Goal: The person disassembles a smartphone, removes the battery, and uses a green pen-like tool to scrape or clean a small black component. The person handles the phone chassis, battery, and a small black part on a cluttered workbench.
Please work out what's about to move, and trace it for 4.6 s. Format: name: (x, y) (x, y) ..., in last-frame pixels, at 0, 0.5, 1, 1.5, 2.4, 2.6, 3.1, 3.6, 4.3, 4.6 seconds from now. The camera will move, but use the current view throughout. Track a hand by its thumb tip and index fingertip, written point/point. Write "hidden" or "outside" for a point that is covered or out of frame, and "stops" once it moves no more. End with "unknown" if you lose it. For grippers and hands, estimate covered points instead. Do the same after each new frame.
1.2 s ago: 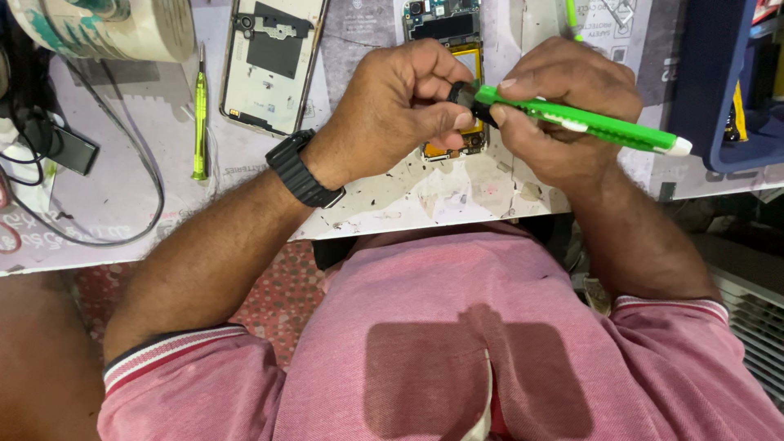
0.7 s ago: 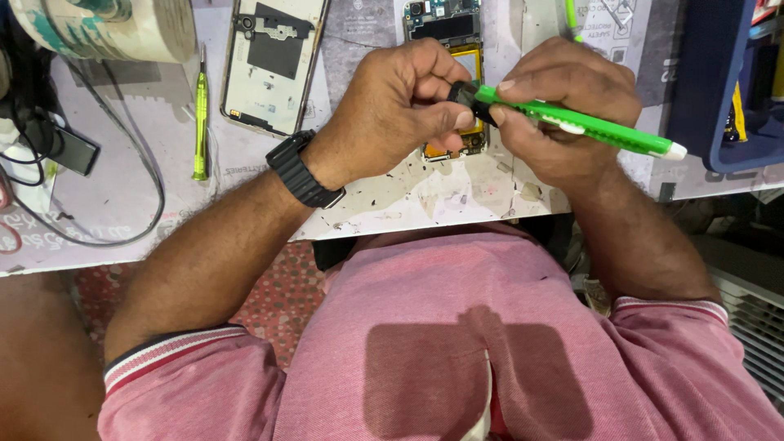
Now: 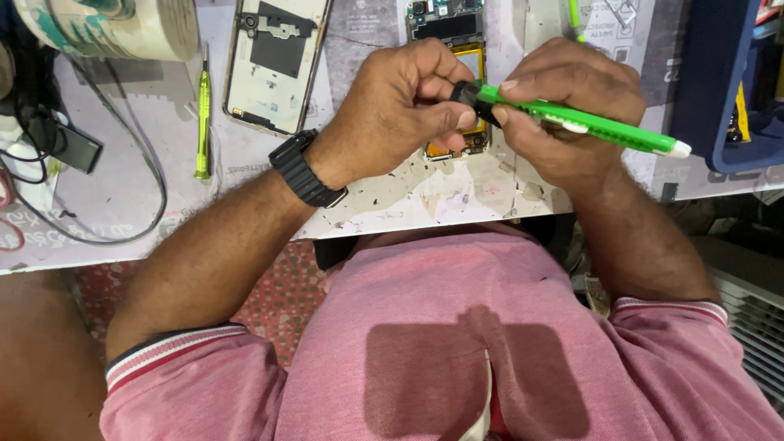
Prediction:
green utility knife: (582, 121) (584, 122) (589, 122) (585, 121) (586, 121) (593, 122) (601, 114) (586, 109) (586, 117) (585, 120)
right hand: (499, 105)/(511, 86) (501, 106)/(514, 88) (500, 109)/(514, 88) (501, 105)/(514, 87) (502, 107)/(515, 86) (505, 104)/(521, 83) (524, 103)/(527, 82) (515, 101)/(526, 83) stops

